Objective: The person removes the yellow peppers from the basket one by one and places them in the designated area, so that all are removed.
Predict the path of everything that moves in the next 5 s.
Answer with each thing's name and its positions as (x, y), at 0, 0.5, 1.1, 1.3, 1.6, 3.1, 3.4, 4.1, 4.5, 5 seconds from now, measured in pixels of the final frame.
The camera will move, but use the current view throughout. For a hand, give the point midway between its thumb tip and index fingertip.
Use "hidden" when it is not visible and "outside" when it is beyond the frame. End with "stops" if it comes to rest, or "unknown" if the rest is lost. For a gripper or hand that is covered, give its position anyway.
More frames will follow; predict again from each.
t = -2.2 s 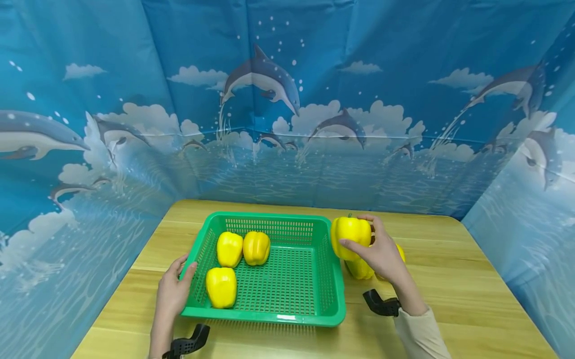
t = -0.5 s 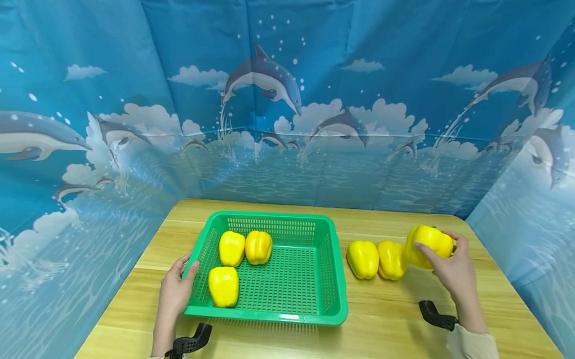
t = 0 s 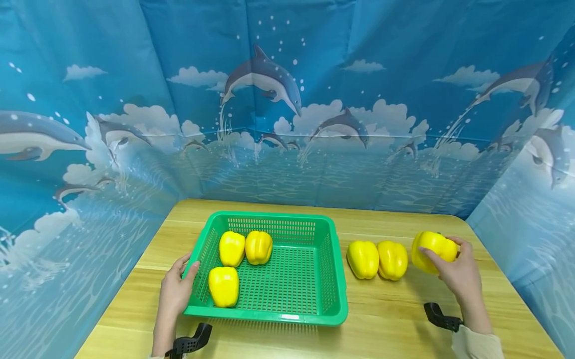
yellow bell pepper: (434, 252) (431, 256) (426, 259) (424, 260) (423, 261) stops
right hand: (447, 244) (444, 248) (437, 252) stops

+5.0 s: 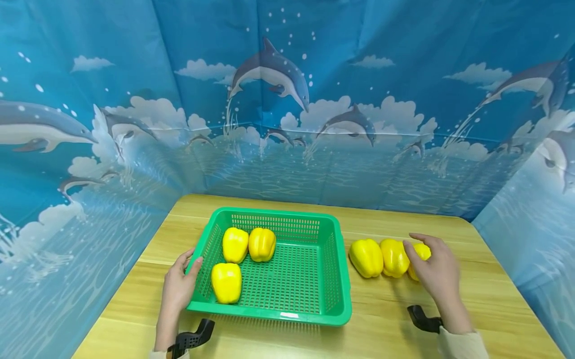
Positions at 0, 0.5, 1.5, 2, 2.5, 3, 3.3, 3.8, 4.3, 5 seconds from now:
right hand: (416, 239) (376, 236) (300, 227) (282, 229) (274, 231) (269, 232) (268, 234) (267, 238) (267, 240) (269, 243)

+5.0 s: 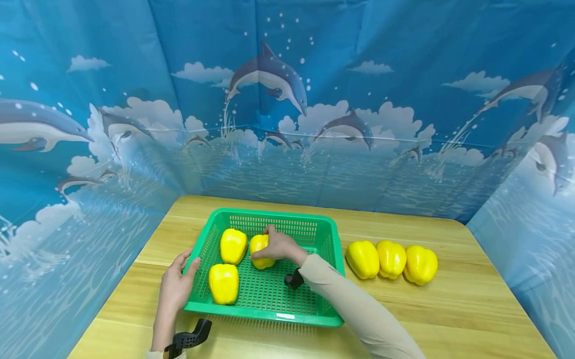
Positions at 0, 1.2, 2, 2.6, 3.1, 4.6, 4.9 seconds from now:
yellow bell pepper: (262, 251) (265, 247) (272, 242) (288, 241) (309, 242) (372, 277) (373, 284)
right hand: (266, 244) (269, 241) (276, 235) (293, 234) (315, 234) (379, 268) (380, 275)

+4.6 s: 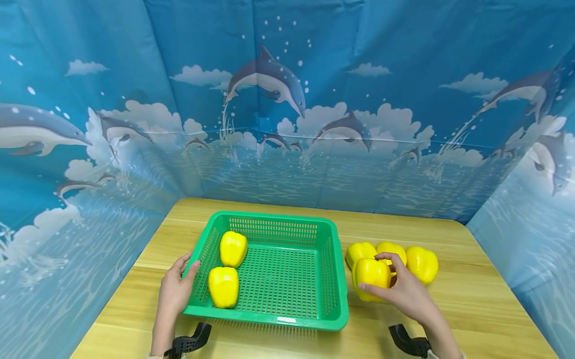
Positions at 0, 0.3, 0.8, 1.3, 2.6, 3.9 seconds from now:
yellow bell pepper: (371, 279) (373, 286) (372, 293) stops
right hand: (378, 270) (379, 278) (379, 285) stops

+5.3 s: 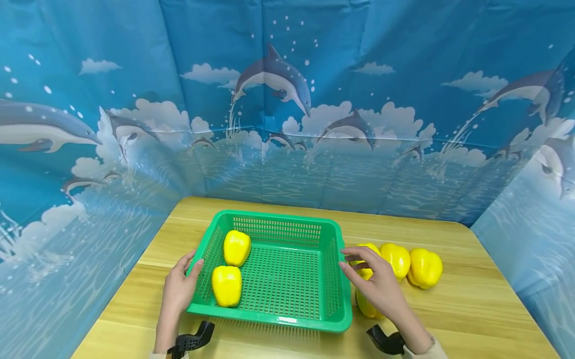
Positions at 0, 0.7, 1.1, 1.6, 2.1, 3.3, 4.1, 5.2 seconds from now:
yellow bell pepper: (226, 285) (226, 285) (226, 285) (226, 287) (227, 284) (231, 288) (237, 282) (269, 266)
right hand: (348, 258) (265, 250) (242, 267) (235, 276) (232, 277) (234, 283) (240, 275) (272, 258)

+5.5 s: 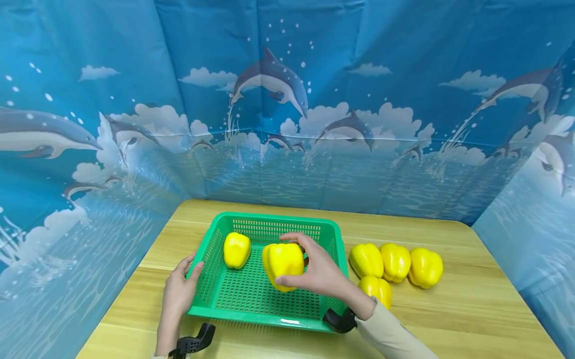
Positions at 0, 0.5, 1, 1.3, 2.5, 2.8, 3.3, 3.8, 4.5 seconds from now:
yellow bell pepper: (283, 266) (317, 257) (369, 258) (393, 265) (415, 295) (412, 298) (410, 301) stops
right hand: (286, 257) (325, 247) (377, 247) (401, 254) (423, 283) (419, 286) stops

